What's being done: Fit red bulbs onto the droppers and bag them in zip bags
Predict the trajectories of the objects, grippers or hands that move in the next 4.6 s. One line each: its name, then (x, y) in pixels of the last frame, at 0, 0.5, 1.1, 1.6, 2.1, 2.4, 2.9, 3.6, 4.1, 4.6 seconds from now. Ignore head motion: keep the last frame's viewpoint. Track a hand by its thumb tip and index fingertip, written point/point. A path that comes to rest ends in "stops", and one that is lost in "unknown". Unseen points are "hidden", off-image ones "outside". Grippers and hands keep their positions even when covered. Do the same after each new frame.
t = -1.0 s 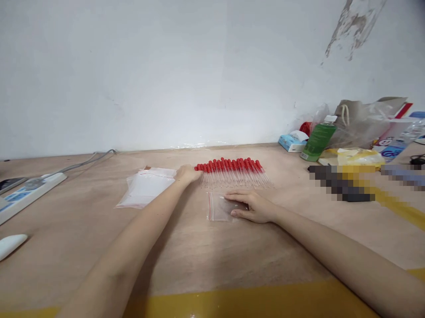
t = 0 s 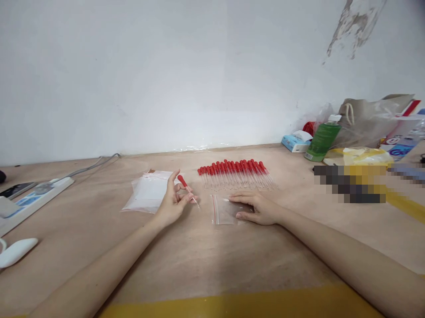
clear zip bag: (231, 210) (229, 210) (229, 211) (221, 212) (219, 213) stops
red-bulb dropper: (189, 192) (198, 198) (217, 209) stops
red-bulb dropper: hidden hidden hidden hidden (200, 178) (200, 178) (199, 178) (183, 198) (207, 206) (214, 208)
left hand: (192, 194)/(183, 175) (203, 198)/(193, 190) (206, 212)/(203, 210) (209, 215)/(206, 209) (198, 209)/(196, 203) (196, 184)/(193, 182) (201, 161)/(200, 161) (178, 192)/(173, 189) (197, 208)/(194, 202) (202, 218)/(200, 213)
right hand: (239, 218)/(228, 200) (238, 218)/(228, 199) (248, 224)/(234, 198) (240, 226)/(228, 200) (246, 224)/(234, 199) (246, 224)/(233, 200) (245, 224)/(233, 200) stops

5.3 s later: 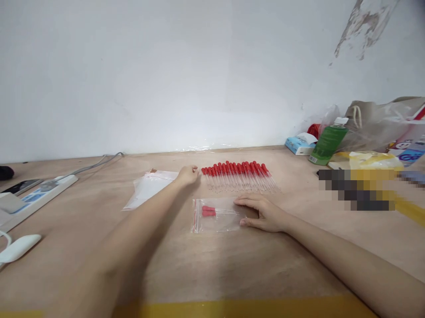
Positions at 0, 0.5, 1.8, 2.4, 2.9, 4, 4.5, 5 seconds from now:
red-bulb dropper: (207, 178) hidden (198, 219) (213, 225) (213, 222) (219, 213) stops
red-bulb dropper: hidden hidden (210, 179) (210, 179) (210, 179) (210, 179) (205, 180) (180, 196)
right hand: (243, 225)/(234, 204) (243, 225)/(234, 204) (240, 225)/(232, 203) (242, 237)/(229, 207) (242, 238)/(229, 207) (238, 219)/(231, 204) stops

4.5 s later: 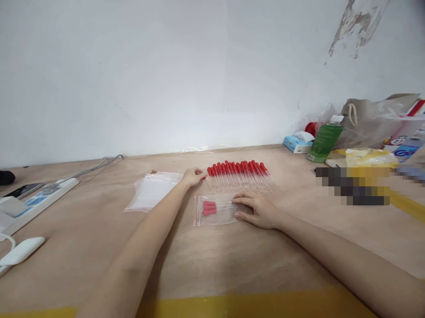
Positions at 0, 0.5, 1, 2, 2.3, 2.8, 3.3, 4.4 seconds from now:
red-bulb dropper: (205, 179) (180, 196) (191, 212) (218, 216) (219, 214) (218, 211) stops
red-bulb dropper: hidden hidden hidden (213, 178) (213, 178) (213, 178) (213, 178) (178, 202)
left hand: (206, 173)/(201, 173) (172, 187)/(168, 185) (182, 211)/(178, 207) (204, 221)/(201, 218) (204, 217)/(197, 216) (194, 197)/(194, 195) (213, 168)/(210, 168) (167, 188)/(165, 186)

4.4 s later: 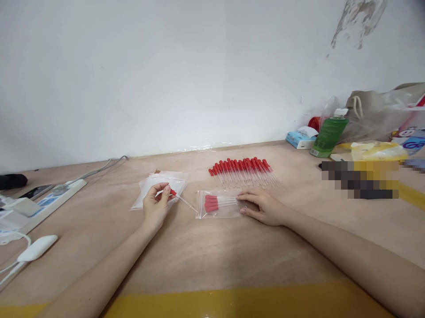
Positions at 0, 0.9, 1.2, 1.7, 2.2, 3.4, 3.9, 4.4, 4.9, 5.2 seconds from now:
clear zip bag: (219, 204) (220, 204) (220, 204) (219, 203) (216, 206) (218, 206) (216, 205) (213, 206) (211, 209) (212, 210)
red-bulb dropper: (182, 200) (195, 209) (203, 213) (209, 209) (209, 214) (215, 215) (213, 210) (213, 213) (214, 217) (214, 218)
left hand: (171, 186)/(169, 185) (183, 209)/(180, 204) (188, 219)/(190, 212) (194, 208)/(195, 208) (195, 215)/(201, 212) (199, 219)/(199, 220) (196, 209)/(192, 212) (195, 206)/(189, 210) (195, 216)/(185, 210) (198, 208)/(196, 199)

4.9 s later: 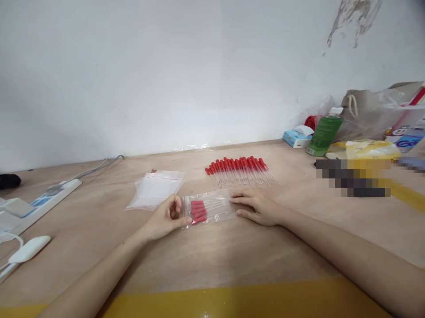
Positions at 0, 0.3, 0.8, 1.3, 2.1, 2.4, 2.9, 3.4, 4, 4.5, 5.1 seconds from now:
clear zip bag: (207, 208) (207, 209) (178, 185) (187, 177) stops
clear zip bag: hidden hidden hidden (159, 193) (158, 192) (218, 211) (234, 224) (237, 217) (230, 209) (229, 209) (226, 203)
left hand: (190, 216)/(180, 209) (194, 208)/(192, 199) (169, 188)/(159, 192) (174, 181)/(167, 177) (174, 186)/(178, 180) (218, 227)/(226, 204) (221, 210)/(221, 203) (214, 205)/(211, 209) (220, 209)/(212, 198) (222, 204)/(212, 208) (214, 200)/(204, 183)
right hand: (239, 214)/(229, 202) (239, 214)/(229, 201) (239, 214)/(230, 202) (240, 214)/(230, 202) (239, 213)/(230, 201) (245, 196)/(242, 195) (236, 207)/(234, 204) (229, 219)/(230, 202) (232, 222)/(226, 201) (238, 221)/(228, 194) (240, 213)/(231, 194)

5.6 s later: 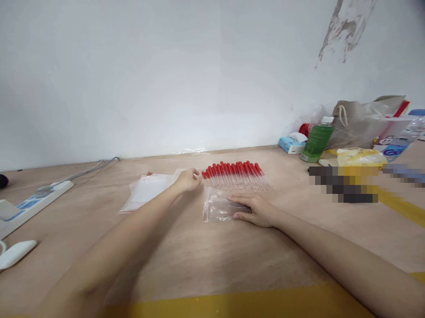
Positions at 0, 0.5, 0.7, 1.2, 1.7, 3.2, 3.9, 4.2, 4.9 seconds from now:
clear zip bag: (222, 205) (222, 205) (223, 206) (223, 206) (225, 212) (221, 215) stops
red-bulb dropper: (208, 181) (208, 180) (187, 179) (191, 196) (217, 212) (222, 207) stops
red-bulb dropper: hidden hidden hidden (210, 180) (210, 180) (210, 180) (209, 181) (199, 172) (184, 201)
left hand: (203, 181)/(200, 176) (207, 163)/(204, 161) (188, 176)/(184, 161) (192, 195)/(183, 186) (210, 218)/(207, 214) (201, 205)/(199, 207) (208, 174)/(205, 176) (197, 163)/(196, 161) (174, 191)/(171, 189)
right hand: (235, 217)/(226, 199) (235, 218)/(226, 199) (235, 218)/(226, 199) (236, 218)/(227, 199) (236, 221)/(226, 203) (243, 233)/(229, 203) (235, 219)/(227, 204) stops

